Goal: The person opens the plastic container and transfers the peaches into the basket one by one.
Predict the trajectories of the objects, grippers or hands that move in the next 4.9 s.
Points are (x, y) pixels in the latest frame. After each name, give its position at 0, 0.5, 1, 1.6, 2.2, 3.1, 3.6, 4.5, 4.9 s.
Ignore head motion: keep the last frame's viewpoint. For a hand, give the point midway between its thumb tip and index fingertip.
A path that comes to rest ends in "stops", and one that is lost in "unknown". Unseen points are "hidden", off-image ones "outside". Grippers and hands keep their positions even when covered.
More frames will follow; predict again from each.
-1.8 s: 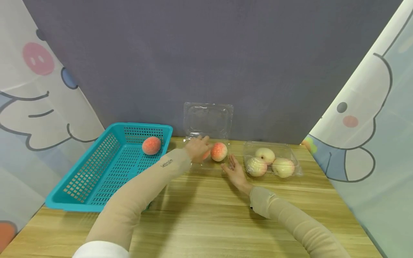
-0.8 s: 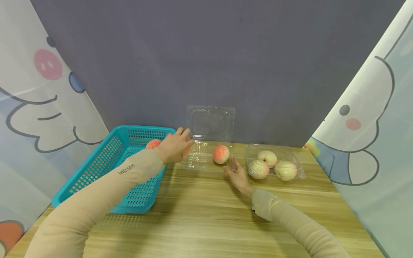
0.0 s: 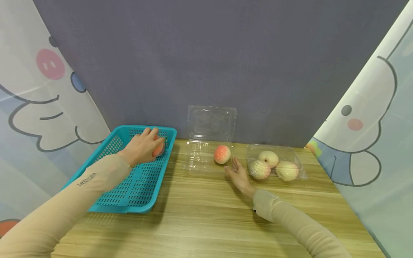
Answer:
pink-orange peach: (156, 148) (147, 151) (146, 155) (149, 159) (151, 162) (150, 164) stops
left hand: (153, 151) (146, 152) (147, 157) (150, 163) (151, 165) (151, 168) stops

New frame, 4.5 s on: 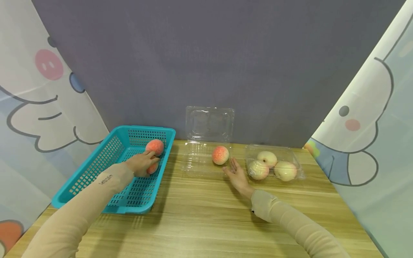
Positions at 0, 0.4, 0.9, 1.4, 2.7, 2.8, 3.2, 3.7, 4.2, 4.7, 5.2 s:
left hand: (150, 170) (150, 170) (146, 163) (153, 155) (215, 156) (216, 157) (221, 157) (224, 159) (221, 159) (221, 162) (219, 162)

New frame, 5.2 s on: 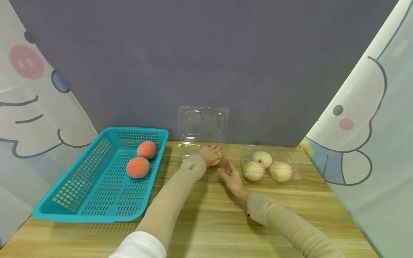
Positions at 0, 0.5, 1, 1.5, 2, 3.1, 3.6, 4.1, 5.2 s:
pink and yellow peach: (214, 157) (212, 157) (208, 155) (206, 153) (205, 152) (203, 156) (192, 159) (169, 155) (132, 154)
left hand: (214, 163) (213, 164) (210, 162) (209, 157) (208, 157) (208, 160) (195, 162) (173, 157) (131, 158)

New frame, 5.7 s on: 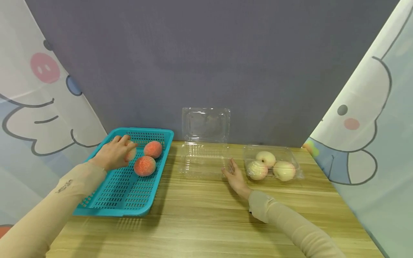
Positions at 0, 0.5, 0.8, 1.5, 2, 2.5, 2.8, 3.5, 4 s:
left hand: (126, 155) (122, 153) (126, 155) (130, 158) (132, 159) (133, 159) (133, 159) (132, 159) (141, 152)

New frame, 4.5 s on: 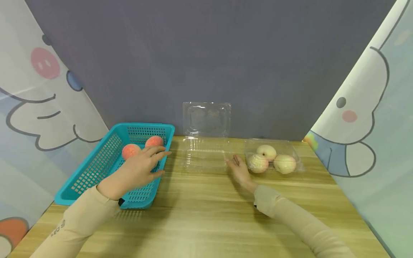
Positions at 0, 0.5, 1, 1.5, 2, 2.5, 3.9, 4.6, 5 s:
left hand: (162, 165) (196, 202) (225, 195) (240, 175) (244, 167) (249, 168) (270, 164) (271, 163) (275, 163)
right hand: (232, 159) (238, 177) (260, 193) (293, 183) (307, 168) (297, 169) (292, 167) (290, 166) (288, 167)

